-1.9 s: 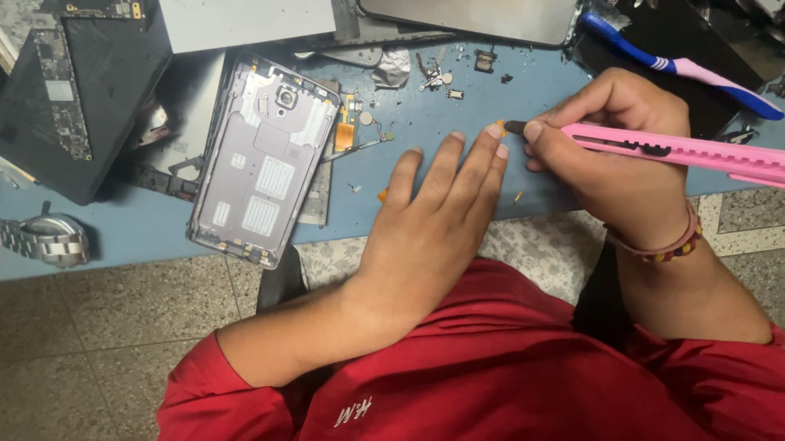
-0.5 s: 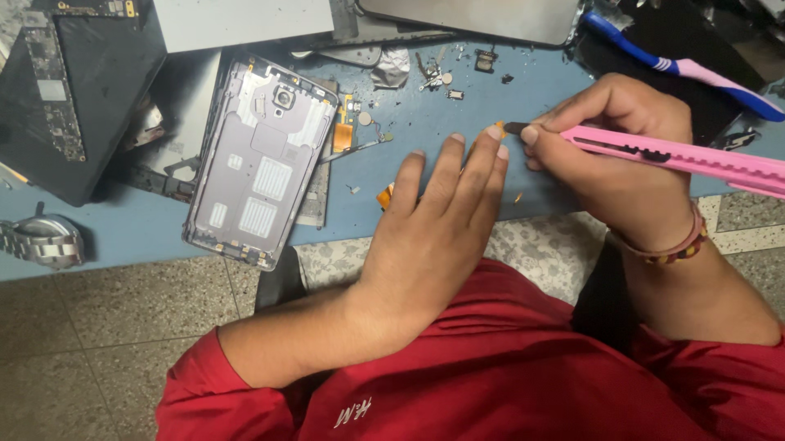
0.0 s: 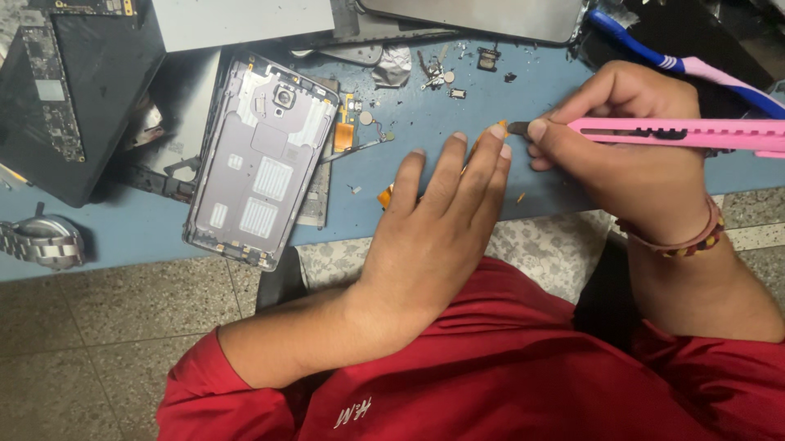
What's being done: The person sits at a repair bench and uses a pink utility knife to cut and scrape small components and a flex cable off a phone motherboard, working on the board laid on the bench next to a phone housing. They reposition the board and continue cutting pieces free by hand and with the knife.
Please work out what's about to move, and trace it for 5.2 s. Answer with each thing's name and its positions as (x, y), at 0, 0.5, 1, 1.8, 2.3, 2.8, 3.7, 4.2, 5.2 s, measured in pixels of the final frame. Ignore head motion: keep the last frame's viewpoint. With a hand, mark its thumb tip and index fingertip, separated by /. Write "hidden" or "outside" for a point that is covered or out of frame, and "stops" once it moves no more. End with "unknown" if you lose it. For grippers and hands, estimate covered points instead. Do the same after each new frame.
pink utility knife: (669, 132) (660, 107) (705, 148) outside outside outside outside outside hidden
orange flex cable: (502, 126) (456, 99) (522, 49) outside outside outside outside outside hidden
left hand: (485, 195)/(498, 136) (463, 162)/(483, 93) (518, 132)/(546, 46) (608, 68)/outside (649, 20)/outside outside outside outside unknown
right hand: (542, 119)/(563, 127) (519, 84)/(538, 83) (583, 76)/(591, 61) outside outside outside outside outside unknown

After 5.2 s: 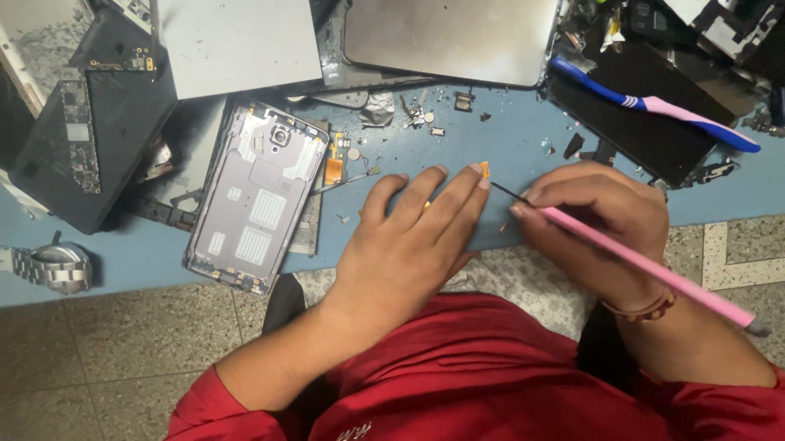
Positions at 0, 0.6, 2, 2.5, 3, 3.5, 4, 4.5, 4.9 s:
pink utility knife: (626, 255) (568, 224) (502, 220) (507, 217) (526, 191) (484, 228) (461, 260) (462, 269) (484, 253)
orange flex cable: (485, 169) (483, 111) (425, 116) (425, 124) (413, 140) (401, 160) (396, 169) (391, 191) (393, 191)
left hand: (467, 251)/(482, 186) (462, 192)/(474, 126) (413, 184)/(418, 132) (413, 189)/(420, 138) (401, 196)/(406, 154) (389, 216)/(394, 174) (385, 217)/(388, 183) (380, 239)/(384, 206) (382, 238)/(385, 206)
right hand: (518, 215)/(538, 201) (497, 169)/(501, 159) (447, 175)/(452, 166) (446, 170)/(457, 162) (448, 161)/(464, 151) (424, 193)/(433, 183) (414, 216)/(418, 208) (405, 217)/(415, 215) (422, 212)/(434, 207)

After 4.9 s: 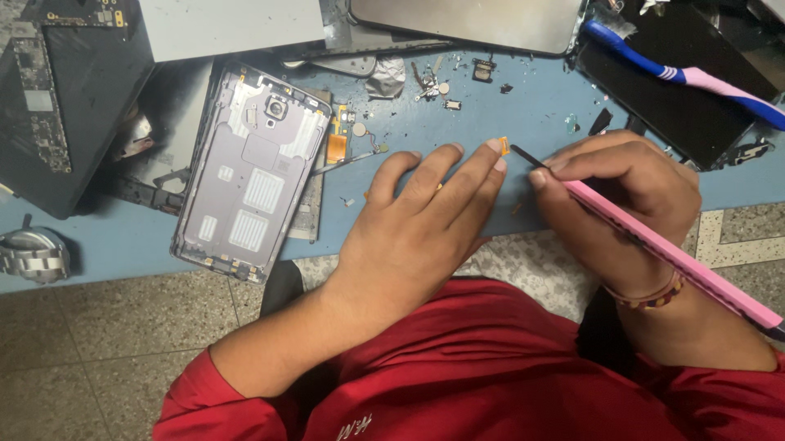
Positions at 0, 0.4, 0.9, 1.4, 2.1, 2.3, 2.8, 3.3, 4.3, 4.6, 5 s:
pink utility knife: (650, 239) (641, 231) (651, 264) (650, 277) (623, 314) (601, 324) (610, 304) (670, 267) (760, 245) (740, 263) (693, 316)
orange flex cable: (503, 146) (487, 161) (473, 197) (482, 187) (495, 188) (494, 179) (497, 170) (500, 176) (500, 170) (500, 166) (494, 181)
left hand: (476, 215)/(493, 167) (462, 232)/(473, 182) (451, 266)/(462, 219) (459, 251)/(468, 211) (467, 251)/(477, 209) (469, 248)/(483, 197) (476, 246)/(493, 199) (476, 247)/(489, 199) (475, 246)/(491, 194) (473, 249)/(494, 191) (469, 270)/(489, 206)
right hand: (537, 178)/(562, 171) (520, 174)/(544, 169) (520, 201)/(547, 200) (518, 207)/(541, 206) (511, 240)/(539, 228) (498, 232)/(527, 229) (510, 222)/(538, 219) (545, 197)/(574, 193) (662, 191)/(693, 181) (638, 205)/(681, 195) (597, 243)/(632, 242)

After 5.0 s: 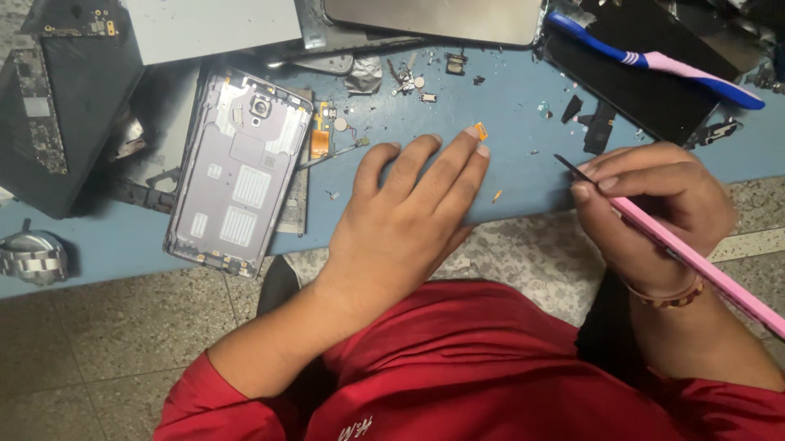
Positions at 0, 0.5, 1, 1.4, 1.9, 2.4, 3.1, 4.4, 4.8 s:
pink utility knife: (672, 244) (689, 239) (634, 318) (563, 329) (577, 327) (636, 336) (709, 251) (594, 232) (591, 233)
orange flex cable: (480, 131) (485, 130) (491, 135) (490, 135) (500, 136) (505, 138) (506, 129) stops
left hand: (461, 223)/(475, 151) (469, 232)/(481, 149) (469, 230)/(485, 156) (468, 229)/(485, 157) (476, 231)/(493, 157) (481, 235)/(497, 159) (482, 207)/(498, 149) (482, 202)/(503, 146) (489, 198)/(505, 145)
right hand: (580, 187)/(611, 180) (570, 193)/(588, 184) (545, 293)/(541, 278) (561, 330)/(513, 270) (558, 316)/(527, 282) (652, 301)/(614, 307) (656, 232)/(603, 195) (534, 181)/(573, 161) (530, 186)/(567, 182)

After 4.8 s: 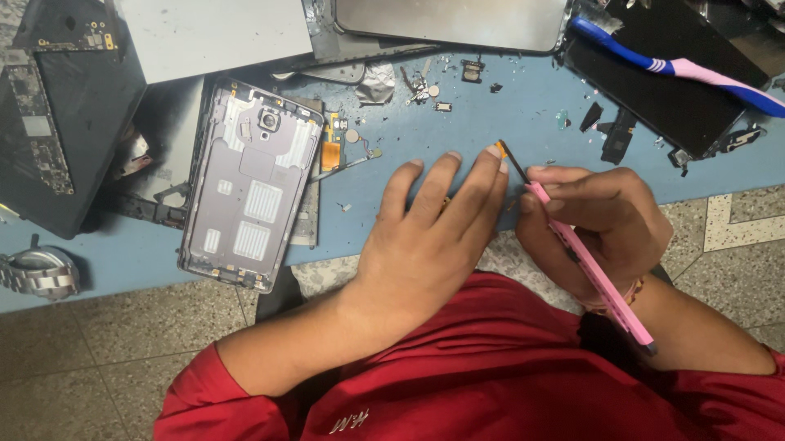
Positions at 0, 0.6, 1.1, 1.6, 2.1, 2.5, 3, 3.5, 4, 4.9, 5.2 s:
pink utility knife: (577, 247) (582, 247) (581, 244) (585, 244) (584, 242) (576, 246) (576, 249) (569, 251) (571, 259) (571, 262) (576, 266)
left hand: (482, 213)/(496, 165) (487, 211)/(502, 165) (503, 240)/(502, 168) (509, 237)/(497, 160) (510, 235)/(495, 158) (511, 236)/(496, 158) (507, 233)/(490, 164) (502, 235)/(478, 187) (489, 220)/(480, 187) (479, 217)/(476, 194) (479, 219)/(479, 191)
right hand: (521, 201)/(554, 199) (531, 191)/(561, 198) (533, 192)/(564, 200) (535, 198)/(566, 201) (528, 197)/(561, 200) (526, 200)/(558, 206) (526, 205)/(555, 212) (516, 199)/(544, 211) (523, 203)/(548, 214) (525, 209)/(557, 207) (530, 210)/(548, 223)

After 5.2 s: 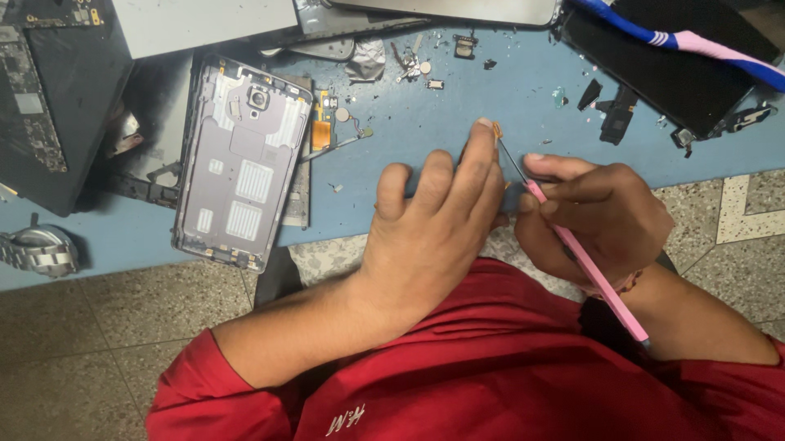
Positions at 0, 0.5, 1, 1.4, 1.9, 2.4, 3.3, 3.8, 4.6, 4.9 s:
pink utility knife: (570, 243) (563, 233) (557, 227) (565, 224) (552, 223) (548, 225) (552, 235) (557, 243) (603, 224) (612, 223)
orange flex cable: (495, 130) (490, 131) (489, 130) (487, 132) (485, 131) (483, 134) (485, 134) (485, 136) (485, 137) (479, 149)
left hand: (472, 193)/(472, 164) (481, 205)/(473, 148) (470, 195)/(470, 145) (483, 215)/(475, 147) (484, 215)/(470, 147) (455, 189)/(466, 150) (454, 193)/(465, 154) (456, 190)/(467, 154) (478, 227)/(475, 154) (475, 217)/(475, 159)
right hand: (525, 185)/(543, 197) (518, 184)/(544, 199) (506, 176)/(534, 189) (516, 179)/(548, 184) (509, 181)/(531, 187) (507, 182)/(531, 191) (507, 181)/(533, 196) (513, 189)/(539, 205) (562, 179)/(592, 179) (560, 180)/(594, 172)

